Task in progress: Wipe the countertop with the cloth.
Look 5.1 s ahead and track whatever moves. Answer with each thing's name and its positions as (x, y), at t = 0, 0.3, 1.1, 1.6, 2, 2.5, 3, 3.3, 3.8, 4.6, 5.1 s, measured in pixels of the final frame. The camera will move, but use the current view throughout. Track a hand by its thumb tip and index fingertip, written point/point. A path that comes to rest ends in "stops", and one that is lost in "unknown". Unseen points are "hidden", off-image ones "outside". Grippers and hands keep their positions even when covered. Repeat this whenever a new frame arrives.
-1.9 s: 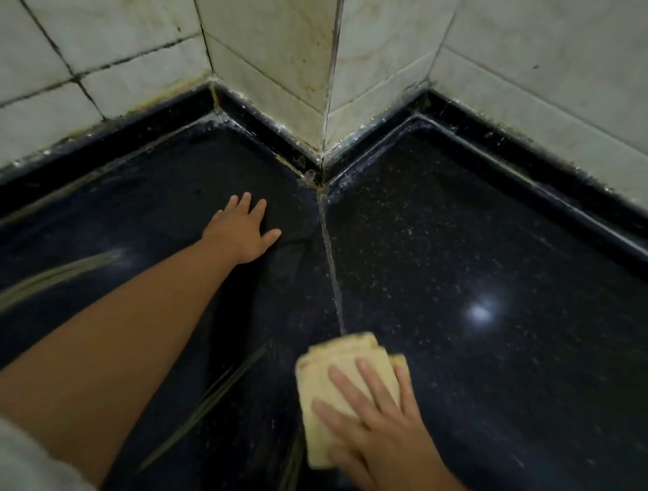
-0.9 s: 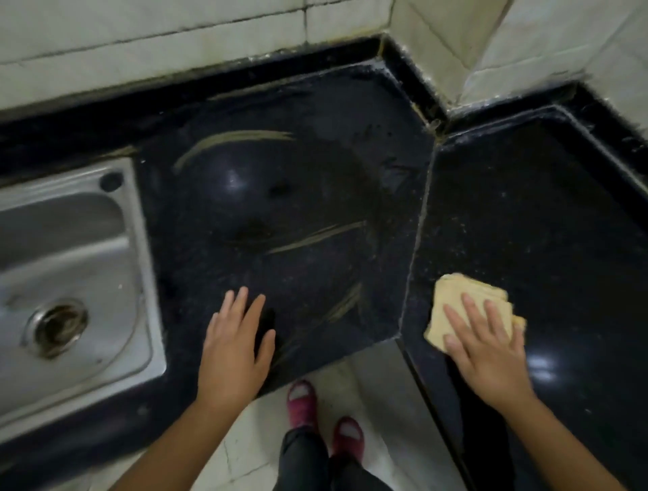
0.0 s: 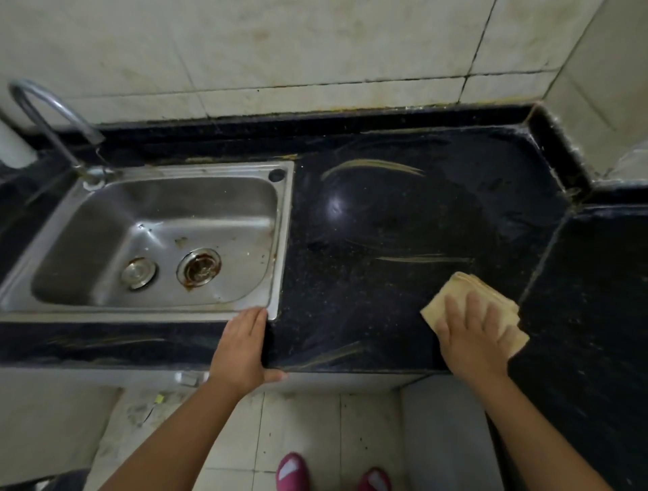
folded yellow cloth: (474, 317) (346, 326) (321, 360) (306, 328) (485, 343) (353, 293) (436, 230) (480, 297) (462, 220) (468, 217) (487, 154)
left hand: (296, 368)/(268, 299) (289, 373)/(267, 304) (281, 370)/(258, 302) (258, 333)/(262, 308) (281, 316)/(279, 306) (312, 288)/(303, 284) (335, 300)/(322, 294) (362, 265)/(351, 254) (415, 235)/(404, 221) (410, 246)/(399, 241) (408, 252)/(395, 243)
right hand: (444, 317)/(453, 290) (321, 340)/(327, 337) (299, 364)/(301, 356) (286, 322)/(288, 334) (453, 338)/(477, 322) (335, 305)/(332, 301) (413, 236)/(417, 218) (462, 303)/(456, 297) (440, 225)/(438, 208) (450, 224)/(441, 212) (467, 157)/(472, 147)

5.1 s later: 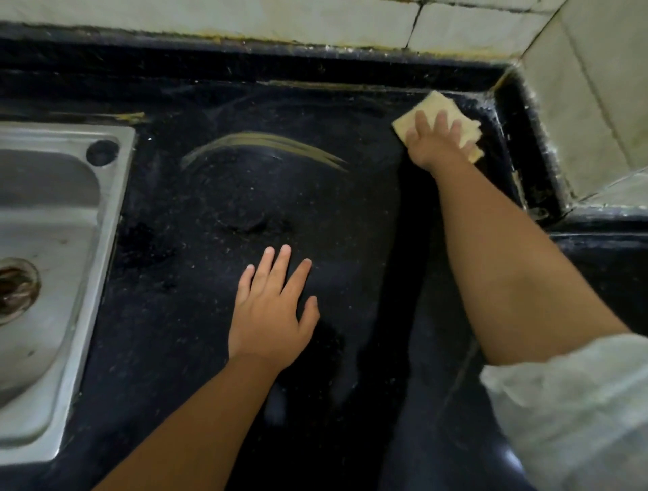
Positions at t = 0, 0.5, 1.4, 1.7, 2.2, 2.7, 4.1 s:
folded yellow cloth: (438, 129) (452, 188) (379, 243) (427, 228) (239, 261) (290, 234) (322, 215)
left hand: (309, 297)/(297, 270) (304, 291)/(292, 268) (310, 294)/(298, 274) (321, 283)/(312, 241) (145, 295)/(152, 278) (102, 206)/(101, 167) (142, 176)/(142, 140)
right hand: (412, 131)/(419, 114) (423, 198)/(426, 175) (355, 268)/(342, 246) (399, 236)/(397, 205) (198, 280)/(205, 254) (257, 238)/(272, 207) (284, 220)/(303, 208)

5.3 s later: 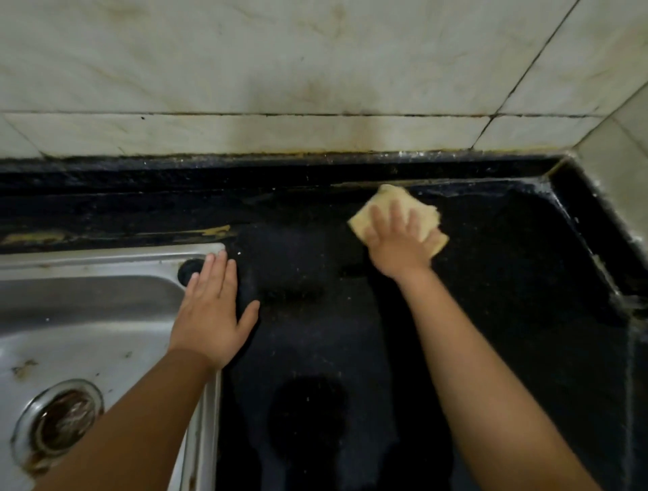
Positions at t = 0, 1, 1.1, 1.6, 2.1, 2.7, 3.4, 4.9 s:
folded yellow cloth: (398, 224) (445, 198) (403, 204) (367, 361) (202, 219) (289, 323) (321, 224) (441, 480)
left hand: (259, 298)/(231, 250) (259, 281)/(229, 237) (257, 283)/(228, 239) (271, 281)/(242, 236) (150, 322)/(126, 286) (215, 285)/(195, 244) (233, 311)/(224, 271) (236, 322)/(218, 280)
right hand: (370, 228)/(374, 205) (415, 188)/(433, 173) (374, 201)/(388, 180) (350, 383)/(337, 364) (189, 232)/(171, 209) (256, 354)/(263, 319) (295, 234)/(294, 208) outside/(403, 453)

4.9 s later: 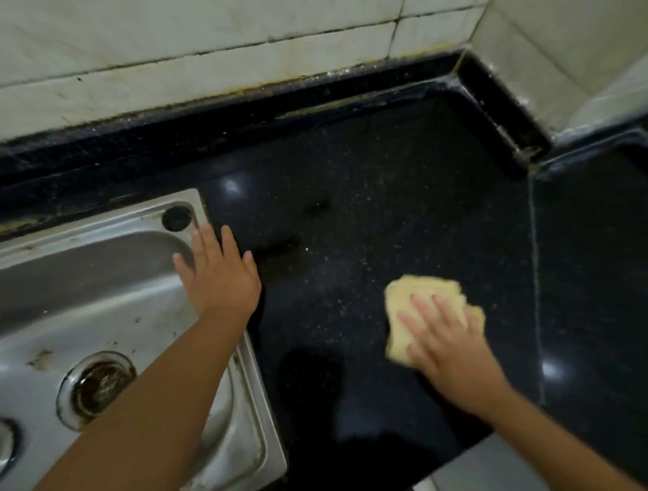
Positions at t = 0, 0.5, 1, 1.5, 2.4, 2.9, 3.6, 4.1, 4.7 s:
folded yellow cloth: (431, 320) (319, 274) (473, 353) outside outside outside outside outside outside
left hand: (243, 248)/(218, 219) (258, 354)/(245, 325) outside outside outside outside outside outside outside
right hand: (408, 330)/(401, 317) (292, 294)/(283, 262) (439, 369)/(428, 326) outside outside outside outside outside outside

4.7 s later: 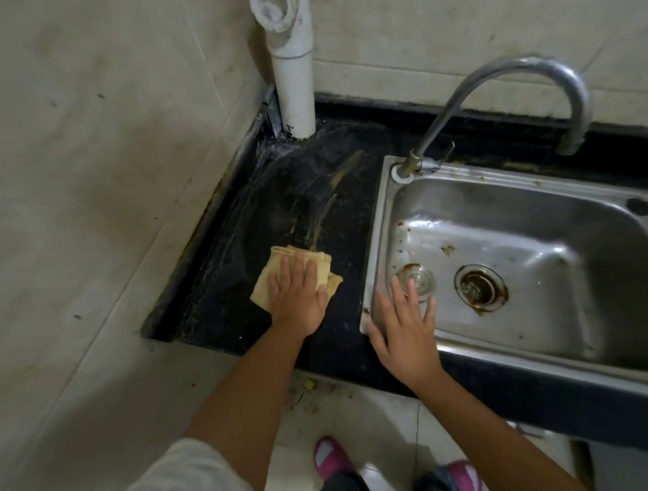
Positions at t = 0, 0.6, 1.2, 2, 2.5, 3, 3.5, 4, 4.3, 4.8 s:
folded yellow cloth: (296, 280) (324, 327) (337, 252) (304, 314) (326, 255) (256, 317) (262, 325) (298, 308) (308, 336) (311, 323)
left hand: (321, 284)/(309, 255) (357, 336)/(344, 305) (360, 257)/(351, 232) (338, 321)/(320, 287) (350, 262)/(339, 234) (282, 314)/(264, 289) (291, 326)/(279, 298) (327, 315)/(314, 282) (337, 357)/(333, 312) (343, 325)/(328, 294)
right hand: (370, 318)/(382, 289) (403, 335)/(406, 325) (406, 335)/(407, 324) (394, 369)/(398, 344) (393, 362)/(399, 336) (395, 374)/(399, 348) (393, 387)/(399, 360) (397, 370)/(402, 342) (384, 360)/(399, 341) (384, 362)/(401, 353)

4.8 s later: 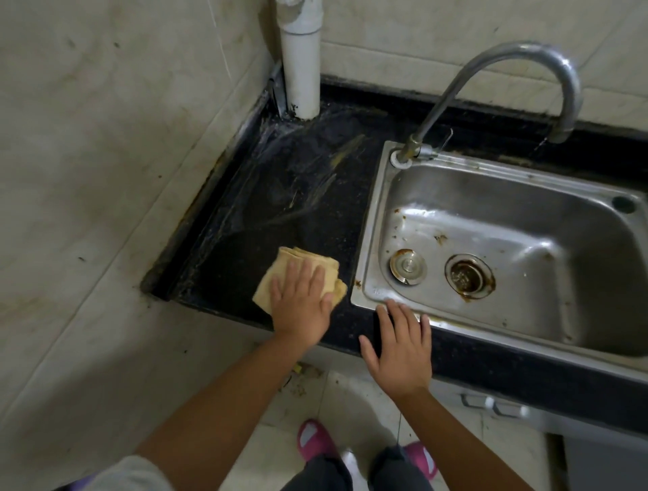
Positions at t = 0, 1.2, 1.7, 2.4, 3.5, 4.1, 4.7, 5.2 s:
folded yellow cloth: (300, 283) (270, 238) (270, 186) (294, 217) (304, 182) (340, 172) (339, 190) (324, 138)
left hand: (331, 285)/(317, 258) (245, 295)/(236, 293) (261, 265)/(244, 259) (262, 267)/(244, 260) (263, 265)/(240, 254) (266, 265)/(249, 261) (265, 279)/(249, 284) (281, 203)/(271, 206)
right hand: (368, 319)/(384, 316) (233, 253)/(225, 230) (237, 190)/(228, 173) (271, 236)/(263, 231) (272, 188)/(267, 169) (311, 176)/(305, 163) (315, 198)/(317, 201) (297, 133)/(301, 117)

